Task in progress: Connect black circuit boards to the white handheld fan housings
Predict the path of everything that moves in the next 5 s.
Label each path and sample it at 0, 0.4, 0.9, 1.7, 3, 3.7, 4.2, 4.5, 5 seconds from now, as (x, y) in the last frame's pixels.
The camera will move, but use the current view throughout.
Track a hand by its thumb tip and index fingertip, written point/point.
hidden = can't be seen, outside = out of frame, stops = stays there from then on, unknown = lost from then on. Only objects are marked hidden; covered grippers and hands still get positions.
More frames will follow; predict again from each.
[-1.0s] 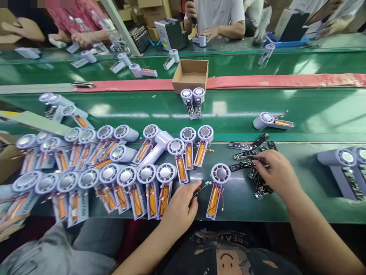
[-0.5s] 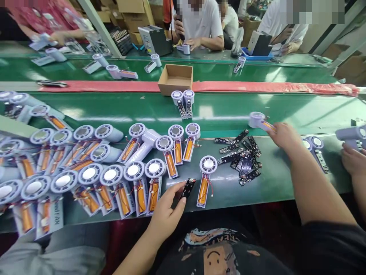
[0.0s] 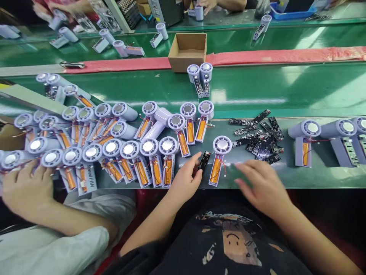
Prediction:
black circuit board: (204, 161) (212, 155) (198, 154) (200, 156) hidden (209, 160) (208, 160) (209, 161) (210, 162)
left hand: (200, 170)/(201, 154) (217, 158)/(214, 160) (215, 157)/(211, 157) (202, 161)/(204, 152) unknown
right hand: (240, 175)/(234, 162) (229, 174)/(222, 173) (216, 159)/(213, 155) (216, 156)/(212, 159) (215, 156)/(213, 161) (215, 157)/(217, 165) (215, 157)/(217, 164) (215, 158)/(218, 166) (214, 157)/(215, 164)

